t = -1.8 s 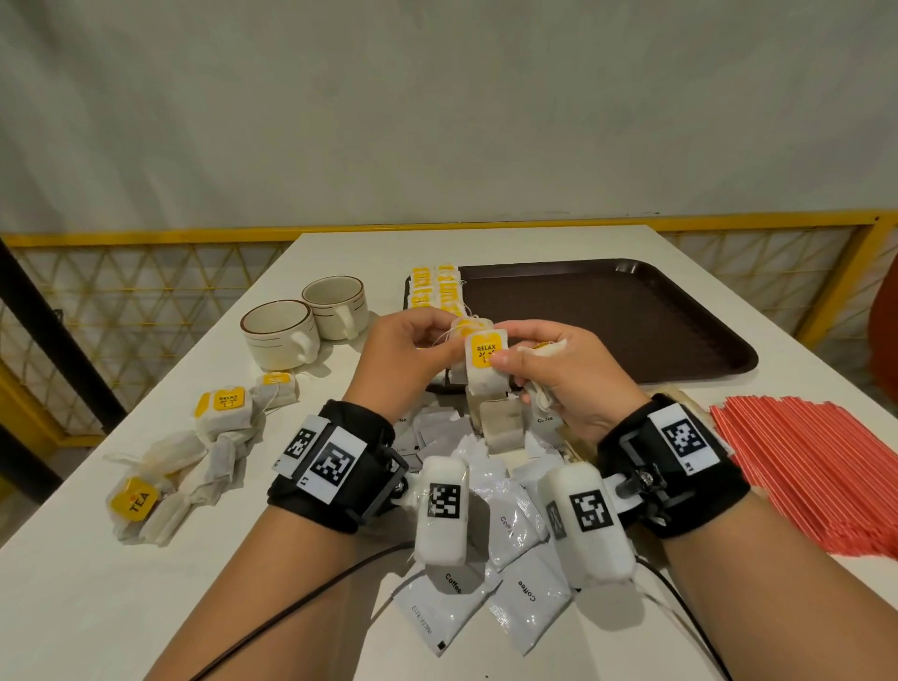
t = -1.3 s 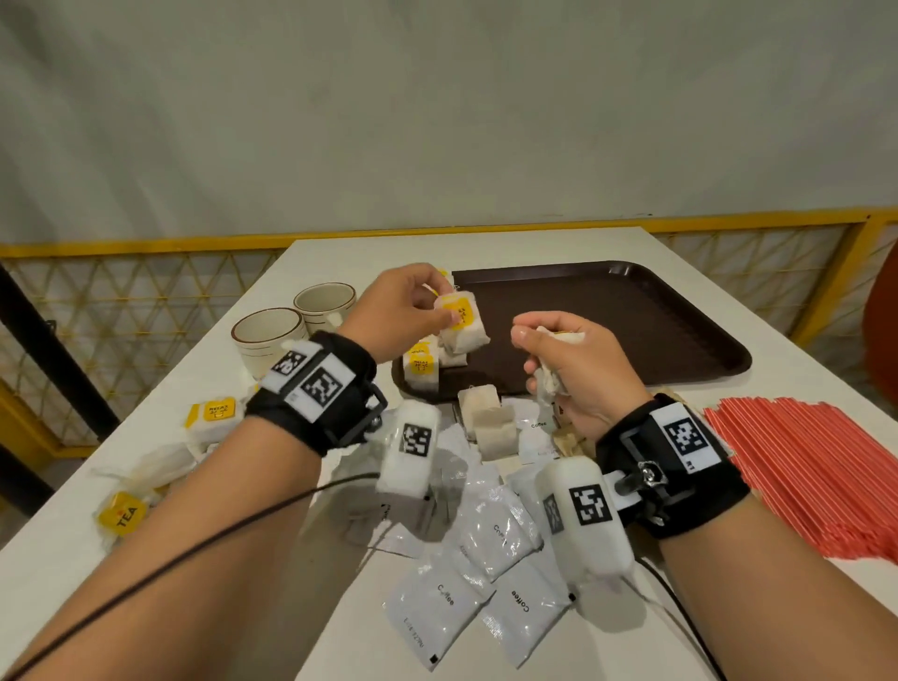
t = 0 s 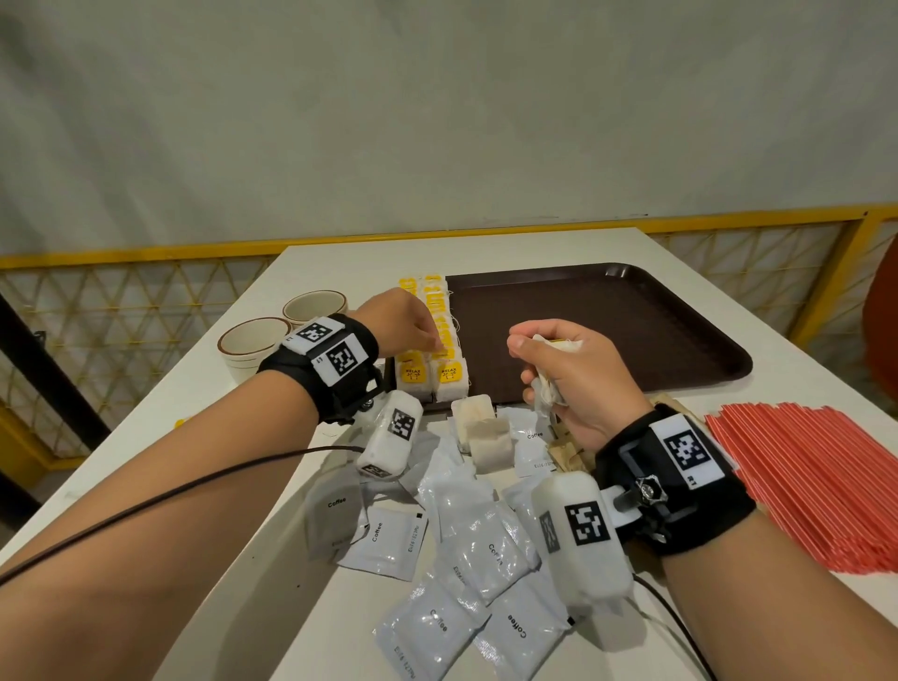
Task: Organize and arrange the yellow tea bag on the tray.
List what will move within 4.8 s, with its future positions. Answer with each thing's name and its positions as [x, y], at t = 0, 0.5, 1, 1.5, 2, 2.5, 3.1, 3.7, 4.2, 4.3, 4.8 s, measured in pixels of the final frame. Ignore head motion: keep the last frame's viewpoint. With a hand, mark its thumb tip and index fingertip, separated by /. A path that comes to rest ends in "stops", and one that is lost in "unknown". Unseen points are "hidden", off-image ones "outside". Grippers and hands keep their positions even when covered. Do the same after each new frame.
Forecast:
white tea bag with yellow tag: [473, 411] [473, 411] [477, 409] [446, 380] [440, 375] [444, 366] [446, 381] [445, 396] [457, 396] [455, 396] [445, 401]
white tea bag with yellow tag: [491, 442] [491, 442] [491, 442] [486, 438] [492, 379] [477, 387] [471, 387] [523, 381] [504, 383] [495, 384] [480, 367]
crumpled tea bag with yellow tag: [546, 381] [545, 382] [541, 390] [520, 400] [543, 387] [532, 393] [527, 391] [531, 408] hidden hidden hidden
left hand: [443, 341]/[438, 342] [479, 377]/[465, 382] [471, 419]/[473, 403] [444, 354]/[451, 363] [430, 378]/[431, 349] [436, 356]/[434, 339] [455, 360]/[446, 346] [430, 368]/[466, 374] [500, 404]/[488, 402] [487, 396]/[479, 398] [477, 340]/[439, 404]
right hand: [508, 339]/[507, 335] [514, 327]/[511, 331] [504, 361]/[497, 349] [481, 440]/[485, 426] [494, 361]/[518, 371] [477, 379]/[472, 372] [477, 363]/[480, 362] [508, 320]/[479, 339] [506, 337]/[471, 344] [499, 347]/[468, 351] [492, 337]/[455, 339]

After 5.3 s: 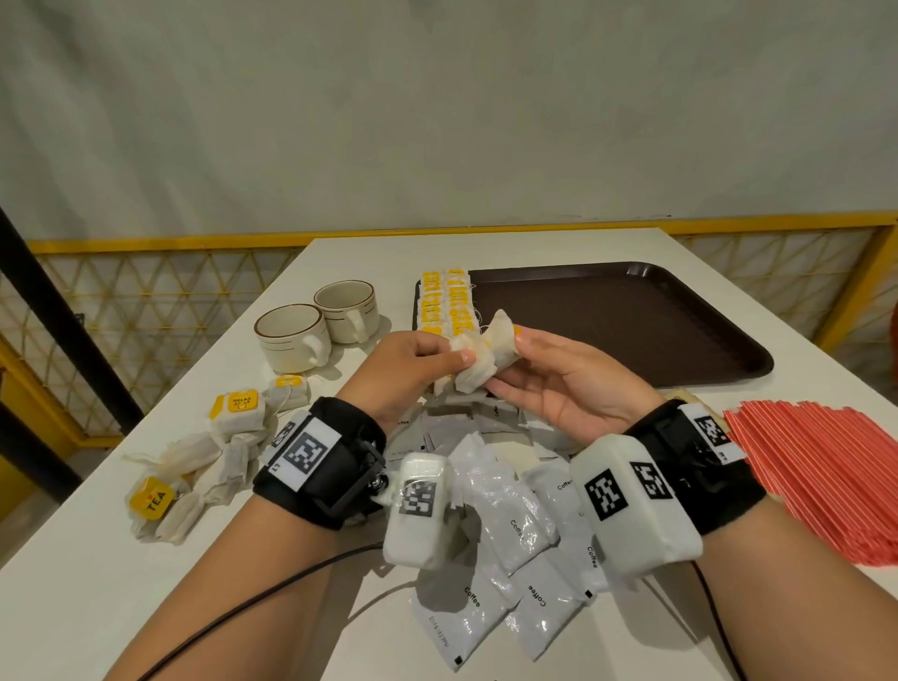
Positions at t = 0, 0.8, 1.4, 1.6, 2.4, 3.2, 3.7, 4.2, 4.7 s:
white tea bag with yellow tag: hidden hidden hidden [459, 340] [470, 359] [472, 363] [475, 367] [481, 366] [476, 373]
white tea bag with yellow tag: [487, 352] [477, 373] [478, 366] [504, 356] [529, 368] [541, 385] [525, 394] [494, 382] [491, 373]
left hand: [479, 350]/[455, 381] [484, 365]/[459, 384] [477, 356]/[474, 343] [455, 351]/[466, 339] [461, 359]/[469, 352] [461, 362]/[469, 353] [464, 365]/[468, 355] [489, 369]/[480, 369] [482, 358]/[488, 357]
right hand: [514, 339]/[490, 331] [487, 363]/[493, 355] [498, 358]/[488, 342] [516, 345]/[509, 337] [523, 353]/[533, 336] [533, 394]/[522, 369] [532, 388]/[527, 382] [488, 368]/[490, 356] [480, 382]/[472, 343]

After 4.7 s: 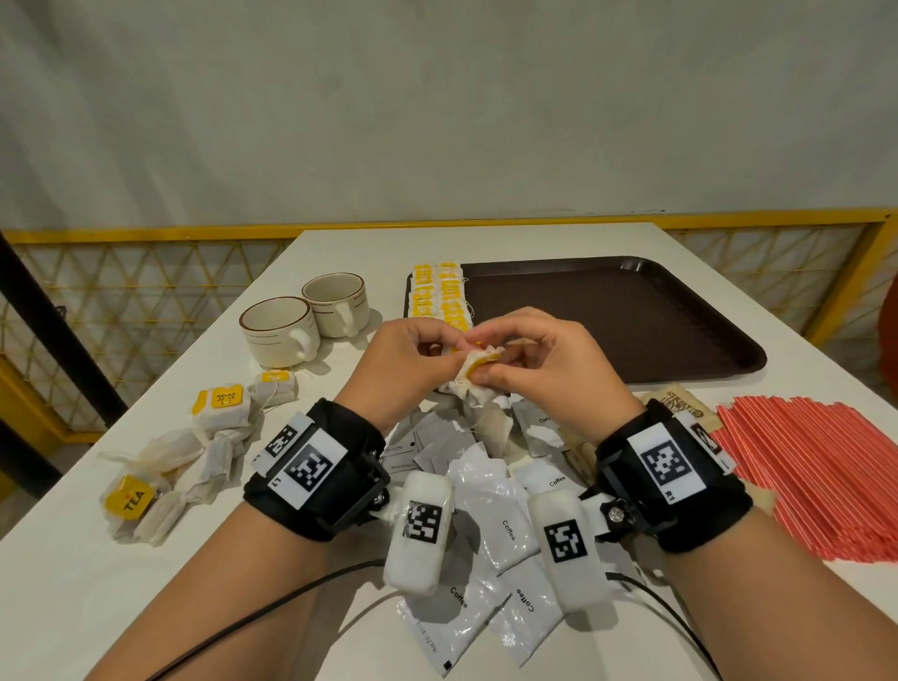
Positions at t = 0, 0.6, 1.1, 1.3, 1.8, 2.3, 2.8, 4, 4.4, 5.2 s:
white tea bag with yellow tag: [467, 368] [465, 342] [469, 361] [445, 334] [431, 275] [480, 243] [478, 249] [473, 262] stops
white tea bag with yellow tag: [483, 368] [483, 371] [476, 353] [441, 325] [428, 269] [478, 242] hidden hidden hidden hidden
crumpled tea bag with yellow tag: [492, 427] [492, 427] [492, 427] [492, 427] [503, 352] [515, 239] [485, 268] stops
left hand: [474, 352]/[480, 352] [462, 345]/[456, 318] [469, 357]/[465, 325] [437, 332]/[425, 305] [423, 275]/[423, 252] [472, 252]/[472, 241] [473, 261]/[478, 255] [466, 254]/[469, 254] [464, 255]/[466, 255] [452, 246]/[452, 242]
right hand: [471, 377]/[463, 337] [476, 373]/[479, 347] [481, 350]/[484, 336] [514, 404]/[471, 384] [499, 345]/[497, 341] [512, 233]/[511, 228] [483, 264]/[481, 261] [489, 268]/[480, 261] [479, 275]/[479, 264] [484, 273]/[487, 261]

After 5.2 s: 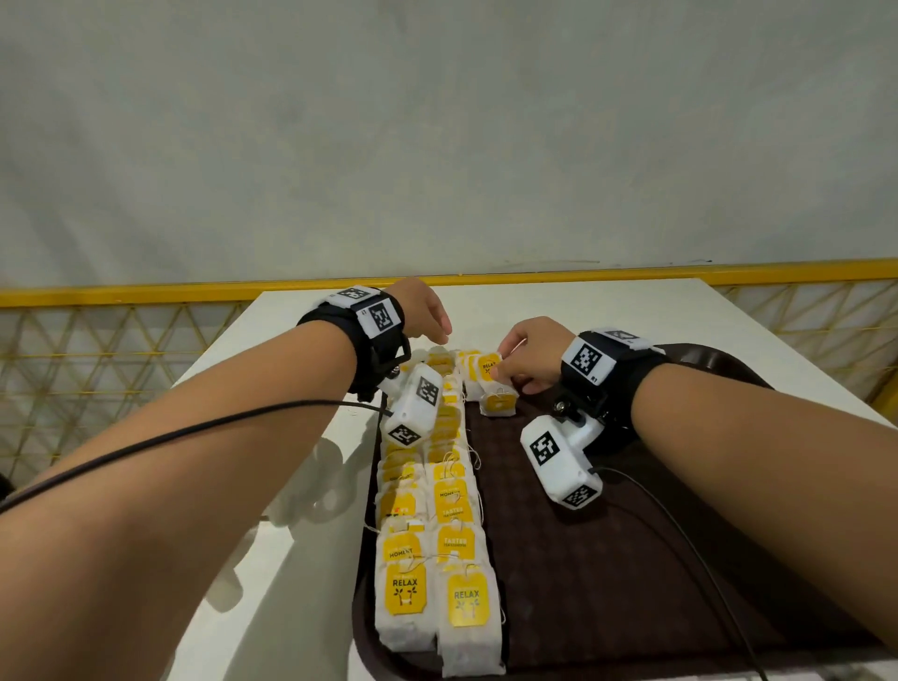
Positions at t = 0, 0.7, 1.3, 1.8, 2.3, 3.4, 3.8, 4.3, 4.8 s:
crumpled tea bag with yellow tag: [491, 374] [494, 393] [480, 383] [489, 396] [484, 397] stops
left hand: [447, 337]/[447, 329] [472, 364]/[461, 361] [466, 370]/[462, 362] [479, 357]/[462, 358] [475, 364]/[470, 357] [420, 326]/[402, 344] [423, 333]/[404, 353] [428, 335]/[407, 352] [288, 405]/[315, 428]
right hand: [493, 377]/[497, 361] [495, 398]/[494, 383] [523, 391]/[498, 369] [485, 407]/[490, 389] [485, 413]/[489, 404] [495, 393]/[499, 383] [486, 423]/[501, 393] [486, 393]/[491, 396] [402, 412]/[376, 381]

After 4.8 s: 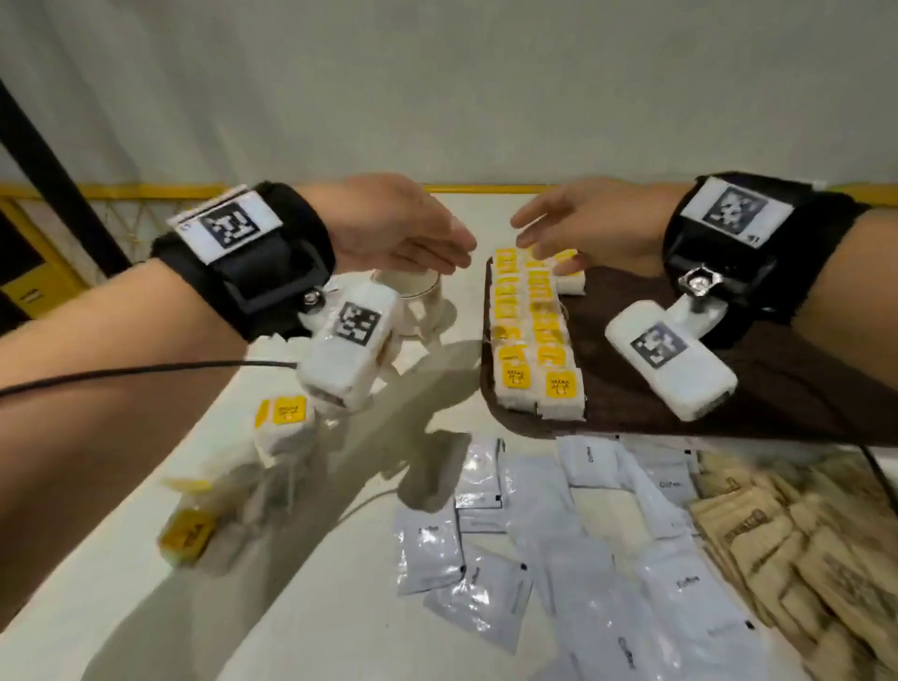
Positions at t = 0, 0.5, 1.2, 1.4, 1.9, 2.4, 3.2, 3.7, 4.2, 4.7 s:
bunch of yellow-tag tea bags: [283, 423] [287, 424] [335, 384] [405, 360] [614, 406] [653, 531] stops
white tea bag with yellow tag: hidden hidden [267, 459] [299, 403] [534, 397] [564, 410] [570, 396] [539, 354] [560, 371] [598, 408]
white tea bag with yellow tag: hidden hidden hidden hidden hidden hidden [647, 424] [649, 416] [609, 455] [619, 415]
left hand: [458, 228]/[471, 250] [278, 446]/[294, 399] [241, 469]/[244, 460] [280, 406]/[281, 401] [556, 390]/[559, 381] [543, 419]/[568, 401] [556, 369]/[575, 378] [534, 359]/[519, 332] [547, 357]/[554, 342] [600, 377]/[597, 369]
right hand: [527, 250]/[506, 230] [287, 456]/[293, 407] [350, 405]/[349, 383] [412, 381]/[402, 361] [618, 348]/[574, 352] [624, 374]/[607, 403] [646, 383]/[643, 397] [666, 405]/[659, 352] [632, 456]/[633, 434] [634, 411]/[654, 405]

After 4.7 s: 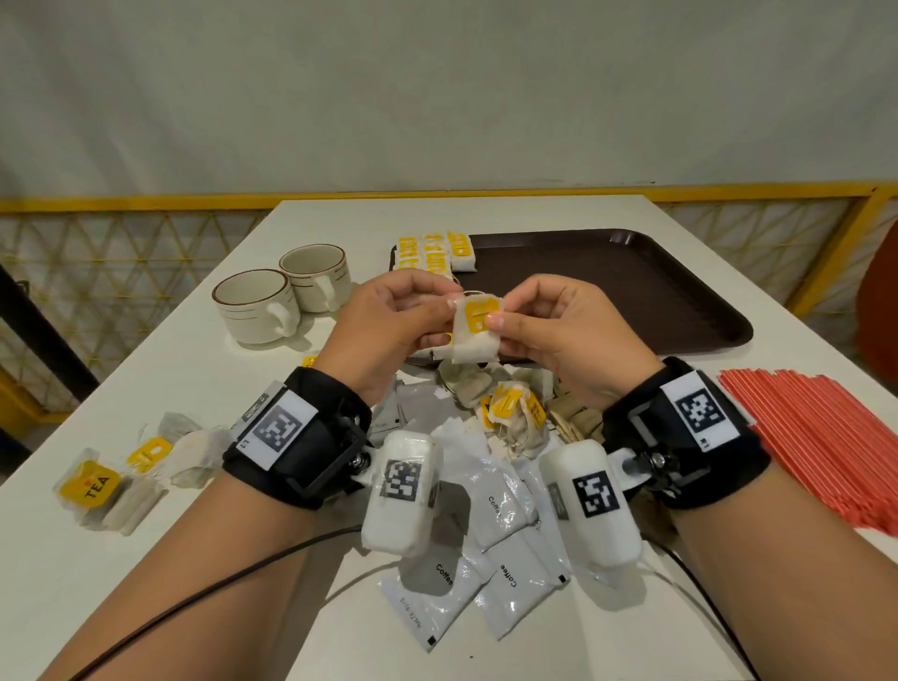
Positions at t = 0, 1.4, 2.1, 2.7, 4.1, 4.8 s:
white tea bag with yellow tag: [462, 323] [445, 320] [448, 316] [454, 321] [443, 330] [458, 332]
white tea bag with yellow tag: [477, 326] [447, 308] [451, 308] [458, 315] [465, 317] [465, 328]
white tea bag with yellow tag: hidden [496, 405] [488, 372] [479, 328] [492, 328] [475, 332]
left hand: [460, 298]/[458, 292] [441, 302]/[424, 288] [445, 306]/[433, 297] [452, 314]/[452, 302] [448, 303]/[457, 306] [454, 321]/[451, 308]
right hand: [488, 322]/[499, 313] [491, 417]/[474, 368] [492, 372]/[483, 348] [483, 307]/[486, 291] [493, 336]/[482, 279] [477, 329]/[480, 313]

